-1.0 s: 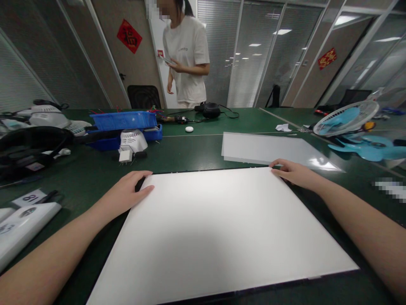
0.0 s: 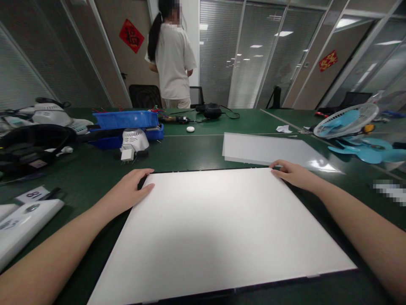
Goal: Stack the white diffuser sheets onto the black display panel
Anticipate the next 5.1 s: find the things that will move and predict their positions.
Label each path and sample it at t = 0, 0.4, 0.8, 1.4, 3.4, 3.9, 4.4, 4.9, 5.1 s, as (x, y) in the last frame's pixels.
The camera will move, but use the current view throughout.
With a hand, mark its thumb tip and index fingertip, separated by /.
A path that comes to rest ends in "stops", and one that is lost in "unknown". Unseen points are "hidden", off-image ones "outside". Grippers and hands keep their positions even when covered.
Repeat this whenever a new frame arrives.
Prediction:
translucent white diffuser sheet: (274, 150) (274, 150) (274, 150) (274, 150) hidden hidden (265, 150) (258, 148) (253, 144)
left hand: (154, 183)/(153, 171) (154, 183)/(153, 172) (154, 183)/(153, 172) (153, 183)/(152, 173) (150, 186)/(155, 178) stops

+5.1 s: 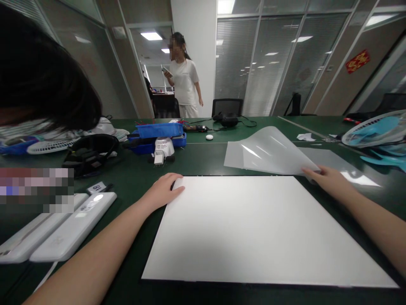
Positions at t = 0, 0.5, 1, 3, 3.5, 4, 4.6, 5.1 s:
translucent white diffuser sheet: (274, 152) (266, 150) (264, 150) (243, 212) (246, 214) (245, 214) (249, 209) (252, 214)
left hand: (184, 187)/(183, 179) (181, 182)/(181, 176) (183, 181)/(183, 174) (189, 195)/(188, 190) (191, 194)/(193, 179) (191, 192)/(192, 179) (189, 188)/(191, 179) (180, 188)/(183, 174)
right hand: (302, 169)/(308, 175) (299, 169)/(299, 165) (305, 172)/(303, 163) (317, 211)/(327, 206) (330, 222)/(336, 218) (334, 224)/(342, 223) (302, 169)/(308, 172) (307, 167)/(313, 169)

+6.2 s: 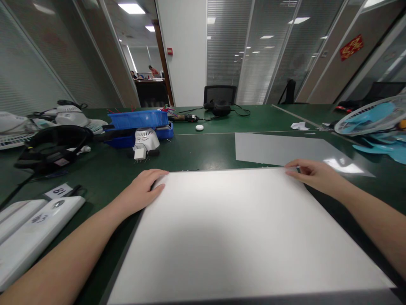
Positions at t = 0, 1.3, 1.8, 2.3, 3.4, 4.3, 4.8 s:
left hand: (165, 184)/(168, 175) (166, 184)/(168, 176) (167, 184)/(169, 176) (166, 184)/(168, 175) (167, 183)/(168, 176) (256, 288)/(265, 281) (261, 288)/(260, 285)

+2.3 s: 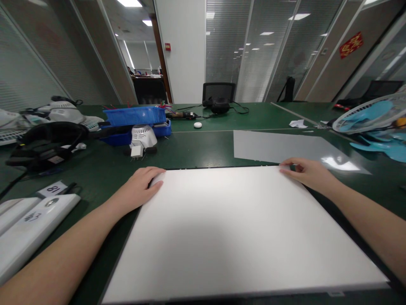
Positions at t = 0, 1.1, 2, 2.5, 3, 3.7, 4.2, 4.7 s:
left hand: (163, 181)/(165, 173) (164, 180)/(165, 173) (252, 285)/(260, 278) (256, 284)/(256, 282) (235, 284)/(241, 278) (233, 278)/(243, 278) unknown

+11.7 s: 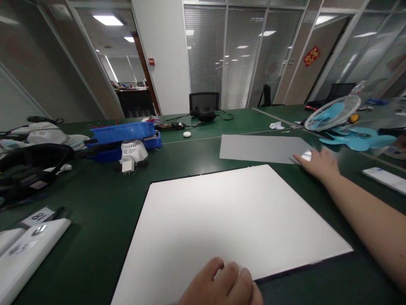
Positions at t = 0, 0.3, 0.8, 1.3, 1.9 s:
left hand: (253, 284)/(254, 284) (244, 281)/(252, 283) (246, 279)/(252, 283) (249, 282)/(251, 275) (248, 280)/(251, 274)
right hand: (293, 154)/(310, 151) (293, 157)/(310, 158) (292, 157)/(307, 161) (292, 158)/(308, 161) (296, 148)/(294, 150)

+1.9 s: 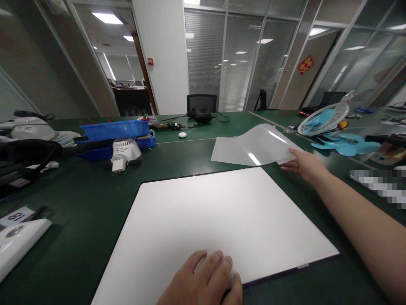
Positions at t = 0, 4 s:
translucent white diffuser sheet: (260, 146) (247, 152)
left hand: (235, 284)/(238, 278) (230, 277)/(237, 275)
right hand: (288, 151)/(287, 153) (283, 166)/(279, 161)

